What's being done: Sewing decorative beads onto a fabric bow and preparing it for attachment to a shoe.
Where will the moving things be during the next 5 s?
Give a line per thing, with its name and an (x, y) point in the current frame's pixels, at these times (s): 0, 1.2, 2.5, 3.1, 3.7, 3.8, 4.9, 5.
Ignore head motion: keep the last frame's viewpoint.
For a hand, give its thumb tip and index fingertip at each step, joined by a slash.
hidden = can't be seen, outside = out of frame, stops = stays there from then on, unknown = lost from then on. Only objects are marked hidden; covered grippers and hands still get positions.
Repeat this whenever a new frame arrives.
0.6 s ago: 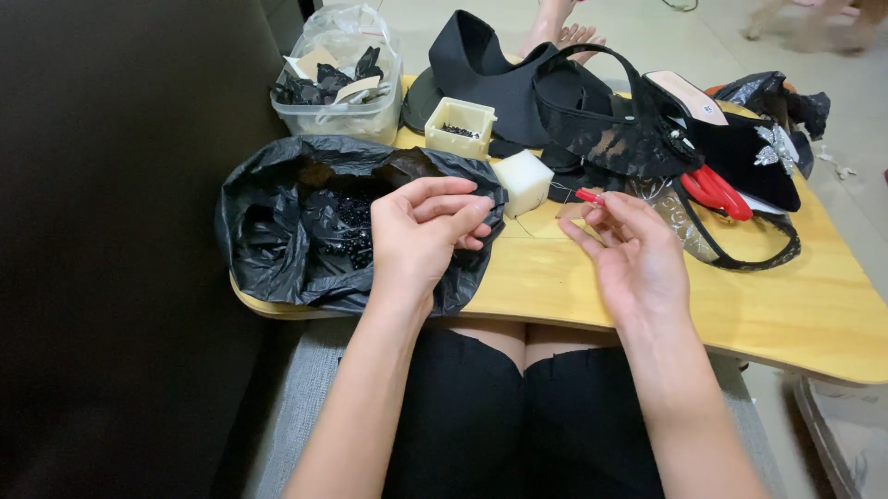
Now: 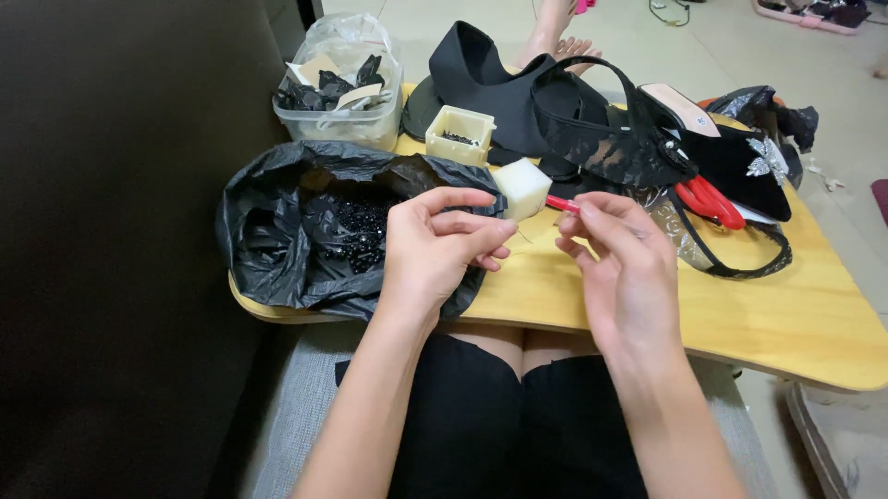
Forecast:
needle threader with red tip and clear handle: (583, 211) (585, 235) (588, 239) (585, 240) (627, 237) (632, 237) (660, 217) (636, 212)
black thread spool with yellow core: hidden (613, 192) (613, 192) (613, 192) (613, 192) (608, 195) (623, 231) (612, 230)
left hand: (501, 233)/(489, 203) (513, 226)/(499, 199) (513, 228)/(500, 199) (513, 215)/(510, 206) (423, 167)/(431, 170) (419, 170)/(422, 167) (355, 173)/(358, 170) (357, 172)/(361, 168)
right hand: (587, 207)/(582, 195) (576, 236)/(574, 216) (572, 238)/(573, 218) (567, 241)/(568, 222) (606, 240)/(613, 218) (615, 242)/(618, 223) (644, 218)/(651, 200) (618, 218)/(622, 195)

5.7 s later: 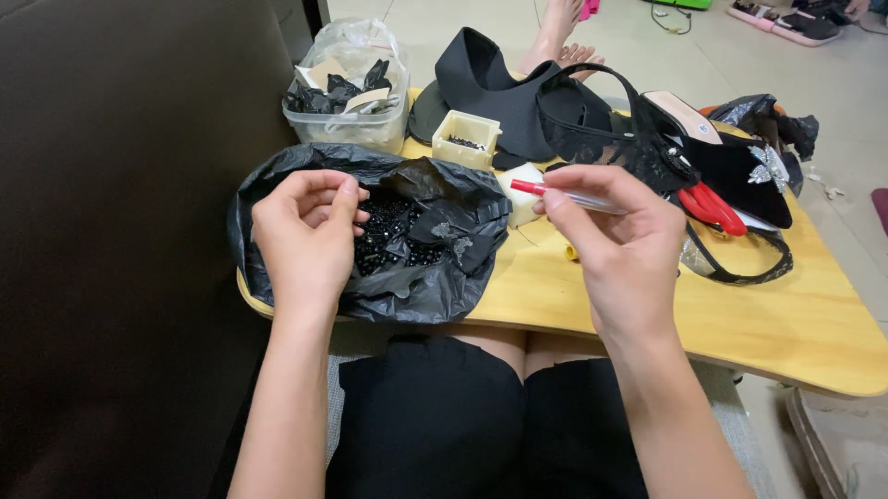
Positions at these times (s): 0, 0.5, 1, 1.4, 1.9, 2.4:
needle threader with red tip and clear handle: (562, 197) (509, 210) (526, 235) (548, 239) (558, 241) (602, 228)
thin sewing needle: hidden (444, 185) (446, 208) (469, 243) (478, 252) (457, 245)
left hand: (351, 190)/(352, 186) (345, 206)/(359, 152) (425, 212)/(453, 177) (465, 226)/(466, 245) (476, 242)/(474, 260) (454, 234)/(452, 252)
right hand: (546, 202)/(548, 179) (497, 229)/(489, 199) (523, 255)/(505, 234) (542, 249)/(535, 230) (555, 249)/(552, 234) (601, 234)/(600, 218)

